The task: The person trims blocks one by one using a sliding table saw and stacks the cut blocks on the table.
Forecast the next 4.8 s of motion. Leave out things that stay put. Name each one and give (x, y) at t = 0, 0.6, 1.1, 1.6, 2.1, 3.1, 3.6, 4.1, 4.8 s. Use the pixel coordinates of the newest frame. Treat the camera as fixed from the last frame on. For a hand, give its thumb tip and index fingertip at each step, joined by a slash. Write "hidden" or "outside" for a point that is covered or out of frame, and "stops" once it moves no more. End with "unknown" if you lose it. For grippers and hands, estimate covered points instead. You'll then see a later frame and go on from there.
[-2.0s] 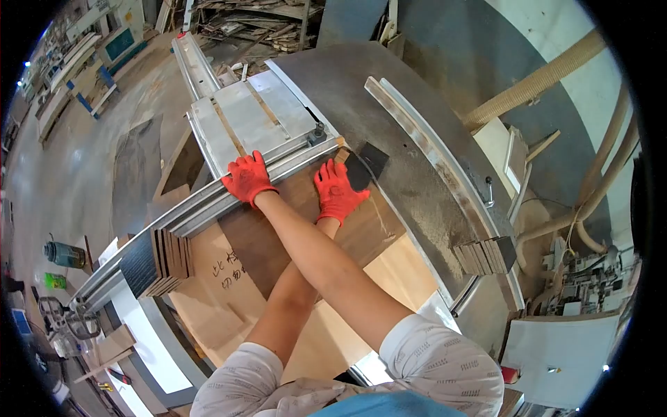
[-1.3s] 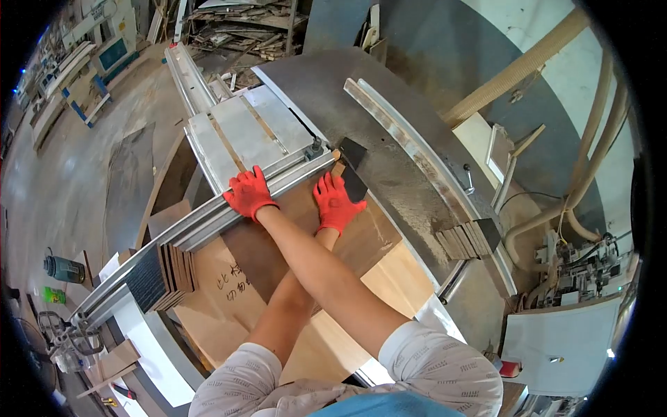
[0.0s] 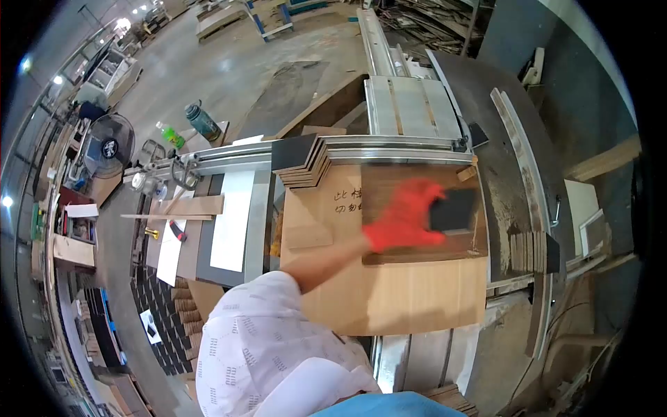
sliding saw table with fence and wooden jig board: (401, 208) (401, 208) (401, 208) (405, 202) (405, 196) (407, 181) (404, 180) (407, 182) (407, 189)
black laminated block: (452, 211) (268, 153) (276, 148) stops
black laminated block: hidden (502, 228) (477, 188) (484, 179) (484, 170) (479, 150) (476, 150) (472, 149) (476, 163)
small black offcut: (477, 136) (477, 136) (477, 136) (477, 136) (477, 136) (477, 136) (477, 136) (486, 156) (570, 255)
left hand: (438, 230)/(440, 190) (277, 173)/(279, 141) (418, 215)/(426, 178) (475, 203)/(469, 173) (475, 197)/(468, 167) (474, 176)/(464, 150) (472, 172)/(463, 146) (473, 173)/(462, 146) (395, 119)/(381, 113)
right hand: (478, 400)/(493, 400) (504, 237)/(506, 231) (486, 192)/(487, 198) (486, 185)/(490, 186) (387, 134)/(396, 130) (388, 123)/(396, 120) (438, 111)/(435, 99) (493, 167)/(477, 144) (559, 268)/(579, 256)

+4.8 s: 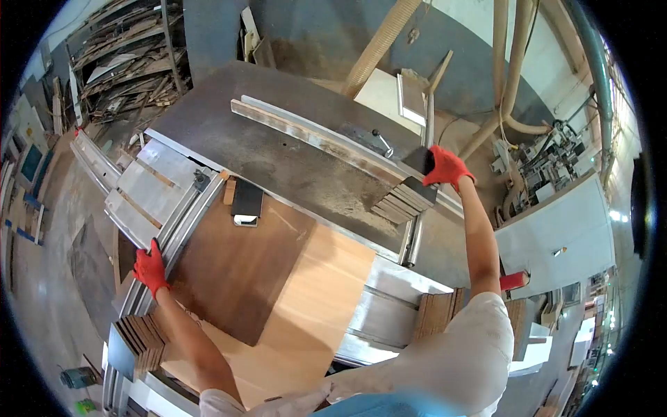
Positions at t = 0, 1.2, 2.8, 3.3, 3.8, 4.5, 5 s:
sliding saw table with fence and wooden jig board: (229, 266) (238, 277) stops
black laminated block: (247, 199) (247, 199) (120, 361) (124, 355) (121, 384) (121, 352) (120, 355)
left hand: (156, 240)/(143, 247) (261, 236)/(234, 226) (109, 383)/(112, 363) (124, 368)/(114, 365) (146, 380)/(111, 400) (136, 359)/(94, 326) (148, 383)/(100, 340)
right hand: (421, 183)/(428, 150) (382, 310)/(389, 299) (386, 310)/(389, 302) (447, 328)/(458, 317) (478, 339)/(492, 338) (483, 342)/(497, 332) (470, 344)/(496, 326)

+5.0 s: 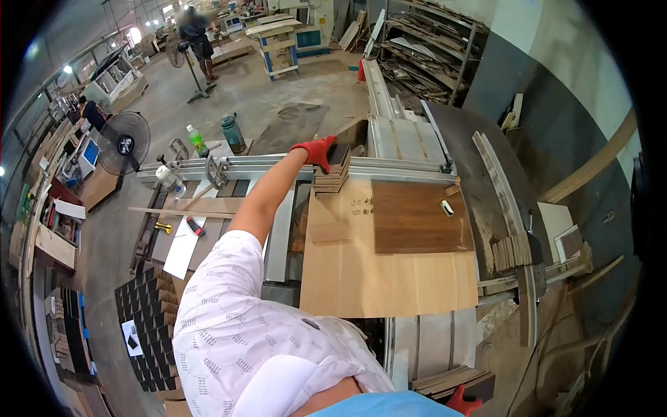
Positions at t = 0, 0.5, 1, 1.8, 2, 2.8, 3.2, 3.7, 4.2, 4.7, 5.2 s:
sliding saw table with fence and wooden jig board: (404, 216) (404, 216) (404, 216) (404, 216) (404, 216) (404, 216) (407, 211) (408, 208) (409, 203) (407, 207) (406, 210)
black laminated block: (461, 387) (498, 354) (438, 281) (471, 212) (460, 206) (473, 189) (466, 190) (465, 186) (464, 181) (461, 183) (458, 180)
left hand: (329, 173)/(334, 138) (372, 192)/(374, 152) (384, 270)/(385, 242) (442, 205)/(437, 185) (446, 198)/(441, 180) (459, 211)/(453, 188) (460, 210)/(454, 187) (460, 205)/(453, 181) (460, 199)/(452, 178) stops
right hand: (459, 384)/(477, 402) (505, 351)/(510, 343) (452, 285)/(446, 282) (480, 214)/(480, 215) (470, 205)/(473, 209) (458, 184)/(466, 181) (394, 163)/(402, 157) (394, 159)/(401, 156) stops

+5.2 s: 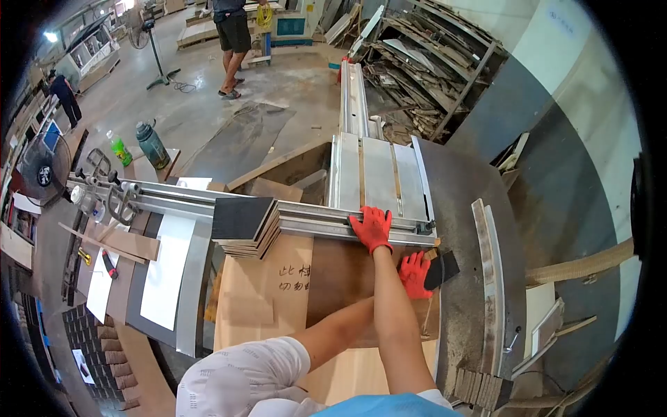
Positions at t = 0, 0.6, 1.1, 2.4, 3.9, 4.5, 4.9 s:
sliding saw table with fence and wooden jig board: (356, 287) (359, 290) (360, 283) (360, 280) (360, 280) (360, 280) (363, 272)
black laminated block: (438, 271) (434, 273) (438, 275) (256, 281) hidden hidden hidden
left hand: (430, 295)/(429, 260) (431, 292)/(428, 257) (433, 296)/(430, 263) (246, 300)/(243, 277) (421, 298)/(421, 257) (443, 285)/(439, 252) (442, 284)/(437, 254)
right hand: (349, 218)/(362, 210) (350, 219)/(362, 211) (398, 345)/(411, 336) outside (466, 272)/(462, 273) (449, 271)/(445, 277) (374, 234)/(384, 228)

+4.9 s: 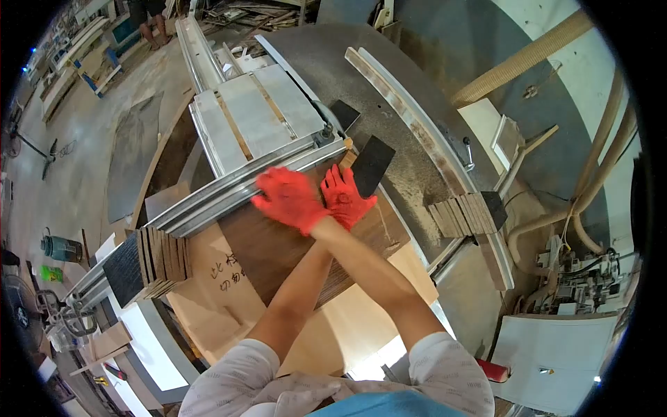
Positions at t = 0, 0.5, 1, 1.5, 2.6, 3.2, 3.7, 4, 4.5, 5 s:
sliding saw table with fence and wooden jig board: (292, 227) (293, 216) (291, 207) (288, 202) (287, 204) (277, 215) (281, 210) (290, 206) (292, 212) (306, 226)
black laminated block: (371, 166) (364, 155) (355, 142) (348, 142) (348, 144) (348, 152) (348, 152) (348, 152) (348, 152) (370, 175)
small black offcut: (344, 115) (344, 115) (344, 115) hidden (372, 138) (453, 243) (446, 232) stops
small black offcut: hidden hidden hidden (362, 127) (374, 134) (455, 245) (494, 234) (500, 209) (489, 192) (489, 192)
left hand: (375, 197)/(350, 170) (368, 185)/(341, 158) (361, 170)/(334, 145) (357, 163)/(331, 138) (357, 160)/(332, 136) (234, 135)/(220, 141) (238, 146)/(222, 149) (240, 149)/(222, 152) (246, 152)/(229, 151) (389, 206)/(362, 178)
right hand: (258, 197)/(265, 184) (230, 166)/(242, 156) (229, 153)/(241, 144) (228, 147)/(240, 138) (388, 145)/(376, 124) (447, 260)/(469, 245) (490, 250)/(518, 231) (501, 225)/(515, 218) (510, 320)/(526, 312) (468, 391)/(485, 391)

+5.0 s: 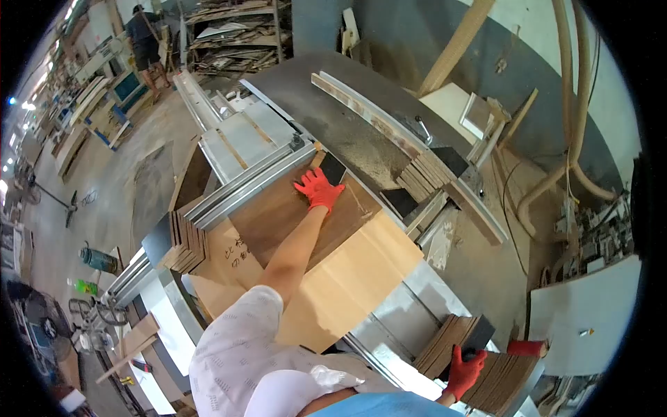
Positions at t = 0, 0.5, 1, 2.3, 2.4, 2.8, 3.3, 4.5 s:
sliding saw table with fence and wooden jig board: (290, 219) (290, 219) (290, 219) (290, 219) (290, 219) (290, 212) (288, 207) (290, 203)
black laminated block: (332, 169) (295, 219) (210, 270) (215, 288) stops
black laminated block: (471, 344) (444, 303) (408, 254) (338, 152) (337, 143) (331, 147) (324, 140) (320, 145)
left hand: (342, 185)/(316, 168) (281, 265)/(257, 240) (213, 291)/(205, 283) (342, 175)/(318, 155) (335, 176)/(315, 157) (338, 170)/(315, 152) (332, 161)/(309, 145) (330, 157)/(308, 144)
right hand: (457, 350)/(480, 350) (468, 328)/(477, 322) (409, 259)/(399, 250) (343, 159)/(350, 159) (316, 157)/(323, 154) (225, 172)/(231, 165) stops

